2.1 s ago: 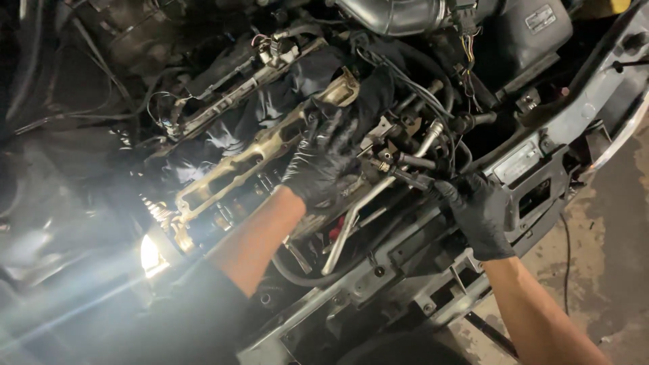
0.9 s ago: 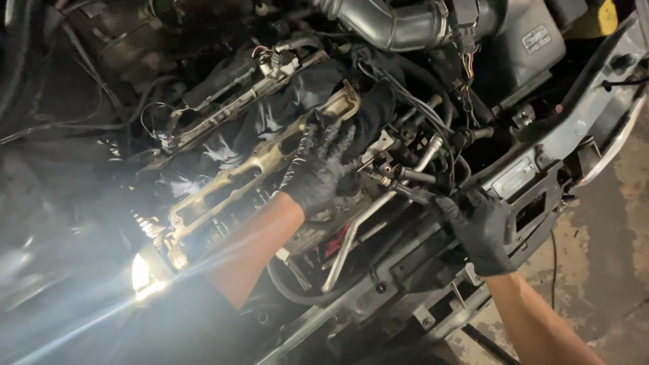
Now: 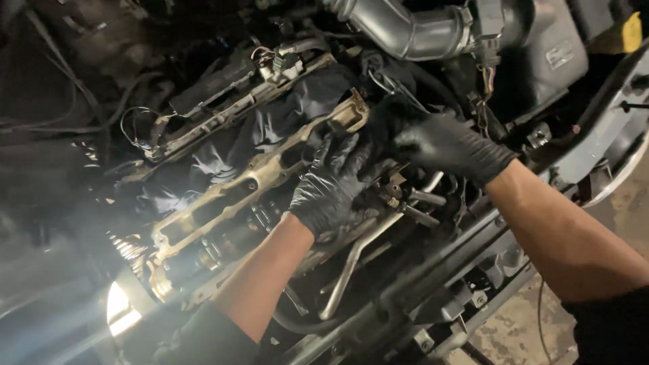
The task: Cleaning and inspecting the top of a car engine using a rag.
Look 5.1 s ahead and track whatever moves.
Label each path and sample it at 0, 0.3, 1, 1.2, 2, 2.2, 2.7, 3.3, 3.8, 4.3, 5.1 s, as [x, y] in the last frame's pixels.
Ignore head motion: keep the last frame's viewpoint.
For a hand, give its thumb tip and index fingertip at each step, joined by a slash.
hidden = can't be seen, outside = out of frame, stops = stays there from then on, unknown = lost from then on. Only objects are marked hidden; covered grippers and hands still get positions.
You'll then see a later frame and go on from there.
black cleaning rag: [382, 127] [377, 129] [362, 141] [369, 146] [372, 143] [368, 141] [372, 138] [374, 140] [387, 135] [381, 133] [377, 139]
left hand: [372, 215]/[381, 164] [358, 187]/[375, 161] [359, 188]/[375, 152] [361, 190]/[377, 155] [362, 174]/[379, 153] [360, 172]/[378, 149] [361, 172]/[375, 147] [365, 171]/[379, 147] [364, 202]/[384, 153] [363, 190]/[384, 154] [364, 187]/[379, 151]
right hand: [412, 151]/[402, 136] [400, 154]/[402, 139] [397, 146]/[397, 139] [404, 147]/[404, 139] [417, 135]/[414, 133] [411, 137]/[406, 132] [410, 138]/[412, 129] [408, 134]/[407, 131] [423, 134]/[430, 127] [423, 142]/[430, 132] [413, 132]/[418, 127]

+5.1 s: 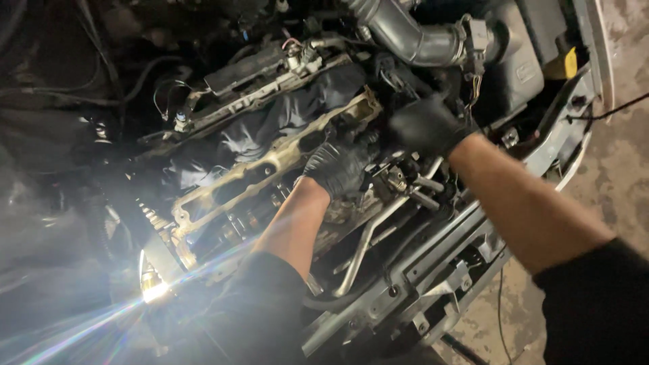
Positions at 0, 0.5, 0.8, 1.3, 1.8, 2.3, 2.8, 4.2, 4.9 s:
black cleaning rag: [380, 132] [379, 134] [371, 139] [368, 140] [367, 142] [369, 141] [371, 142] [404, 138] [404, 144]
left hand: [366, 178]/[379, 145] [364, 176]/[376, 143] [360, 178]/[376, 144] [362, 180]/[375, 142] [360, 181]/[376, 147] [362, 177]/[374, 144] [365, 178]/[375, 145] [367, 189]/[382, 152] [405, 170]/[422, 146]
right hand: [403, 133]/[406, 129] [398, 143]/[406, 139] [395, 143]/[402, 139] [396, 138]/[409, 141] [384, 139]/[390, 133] [390, 149]/[393, 148] [400, 141]/[410, 144] [414, 139]/[417, 131] [487, 157]/[479, 151]

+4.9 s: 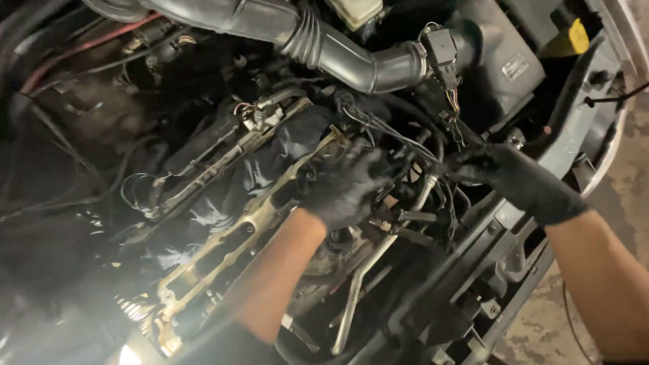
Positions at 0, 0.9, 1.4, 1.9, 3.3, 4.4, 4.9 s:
black cleaning rag: [365, 177] [350, 192] [351, 197] [351, 198] [352, 194] [352, 194] [352, 189]
left hand: [370, 205]/[385, 175] [361, 179]/[366, 167] [367, 188]/[368, 170] [366, 186]/[369, 165] [361, 184]/[365, 165] stops
right hand: [463, 174]/[457, 166] [437, 206]/[418, 197] [409, 212]/[398, 196] [413, 210]/[408, 198] [404, 194]/[398, 182] [387, 193]/[386, 181] [390, 191]/[390, 181]

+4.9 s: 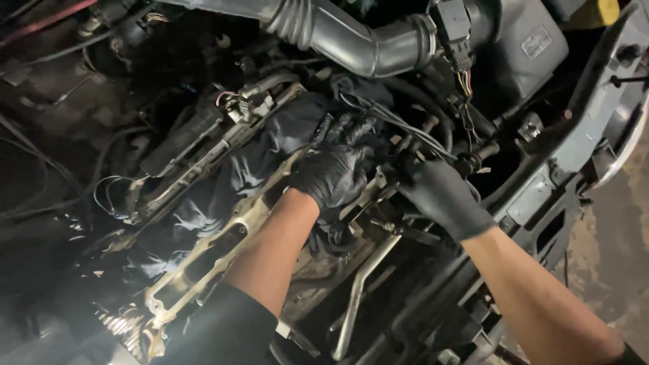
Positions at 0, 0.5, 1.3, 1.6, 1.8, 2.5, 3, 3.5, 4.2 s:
right hand: [394, 181]/[394, 169] [399, 181]/[404, 176] [413, 176]/[396, 161] [404, 177]/[395, 167] [407, 182]/[401, 172] [408, 183]/[406, 171] [402, 176]/[390, 158] [389, 171]/[382, 157] [393, 165]/[389, 161]

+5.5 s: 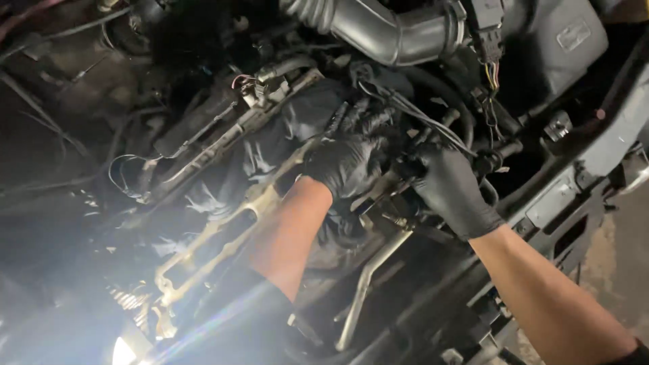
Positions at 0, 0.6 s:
right hand: [405, 149]/[409, 135] [423, 173]/[405, 159]

